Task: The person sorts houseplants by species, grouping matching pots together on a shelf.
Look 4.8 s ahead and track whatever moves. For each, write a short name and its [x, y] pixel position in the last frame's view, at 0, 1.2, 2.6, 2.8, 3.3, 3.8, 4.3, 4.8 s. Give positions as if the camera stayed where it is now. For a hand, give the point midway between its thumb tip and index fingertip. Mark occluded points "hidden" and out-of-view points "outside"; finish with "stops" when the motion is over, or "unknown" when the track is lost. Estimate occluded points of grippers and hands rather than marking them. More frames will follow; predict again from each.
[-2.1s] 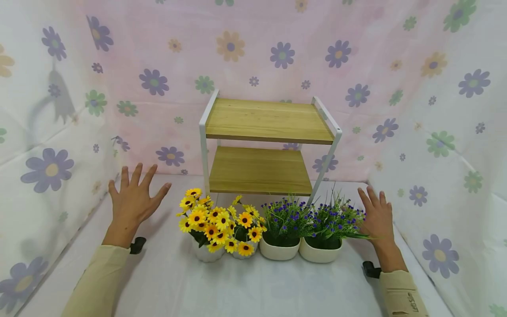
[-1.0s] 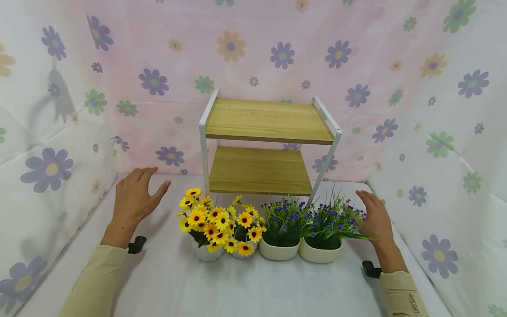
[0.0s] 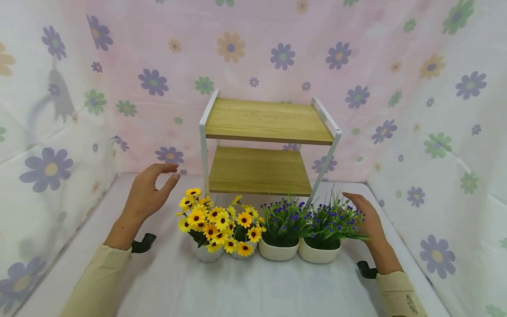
purple flower plant in oval cream pot: [323, 234] [323, 234] [327, 232] [334, 227] [342, 219] [347, 208] [353, 184] [340, 149]
left hand: [173, 171] [200, 172] stops

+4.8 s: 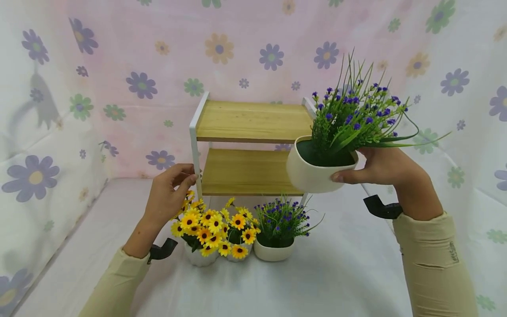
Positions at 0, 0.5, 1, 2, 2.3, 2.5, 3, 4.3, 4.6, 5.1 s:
purple flower plant in oval cream pot: [331, 148] [311, 110] [304, 101] [301, 94] stops
right hand: [325, 153] [305, 119] [297, 108] [301, 107] [313, 116] [320, 128] [319, 172] [285, 236] [275, 237] [272, 236]

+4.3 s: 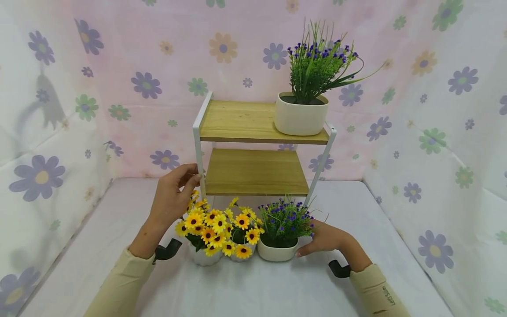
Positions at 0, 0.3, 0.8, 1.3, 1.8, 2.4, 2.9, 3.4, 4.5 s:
purple flower plant in oval cream pot: [280, 232] [280, 232] [279, 232] [282, 230] [288, 225] [294, 212] [290, 191] [272, 163] [232, 99]
right hand: [288, 236] [279, 236] [276, 236] [278, 235] [286, 228] [294, 214] [293, 195] [275, 165] [238, 111]

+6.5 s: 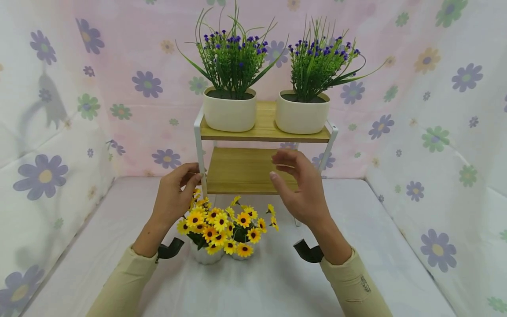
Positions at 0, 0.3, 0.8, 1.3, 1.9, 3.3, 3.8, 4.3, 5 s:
yellow daisies in ribbed white pot: [244, 233] [244, 233] [244, 233] [244, 233] [244, 233] [256, 221] [268, 194] [282, 168] [285, 164]
right hand: [268, 163] [270, 186] [272, 213] [258, 231] [238, 236] [247, 228] [257, 202] [268, 176] [279, 163]

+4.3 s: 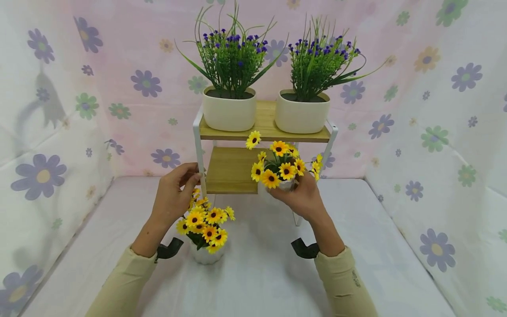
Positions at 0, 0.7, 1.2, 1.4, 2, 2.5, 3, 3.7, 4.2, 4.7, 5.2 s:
yellow daisies in ribbed white pot: [205, 231] [205, 231] [205, 231] [205, 231] [205, 231] [205, 231] [205, 231] [206, 231] [210, 232] [224, 224] [231, 201]
right hand: [268, 176] [279, 163] [282, 163] [284, 167] [259, 205] [225, 222] [205, 238] [200, 240] [206, 240] [221, 228] [235, 210]

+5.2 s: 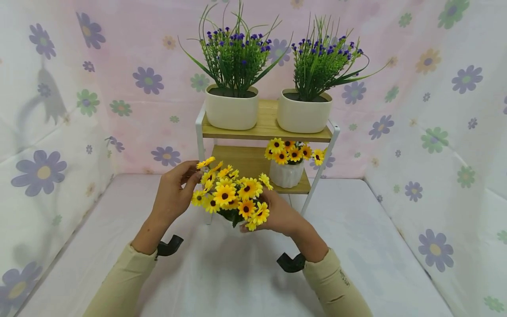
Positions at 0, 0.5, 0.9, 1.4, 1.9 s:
yellow daisies in ribbed white pot: [233, 199] [236, 174] [234, 166] [229, 161] [227, 160]
right hand: [236, 208] [234, 187] [233, 173] [228, 168] [227, 166]

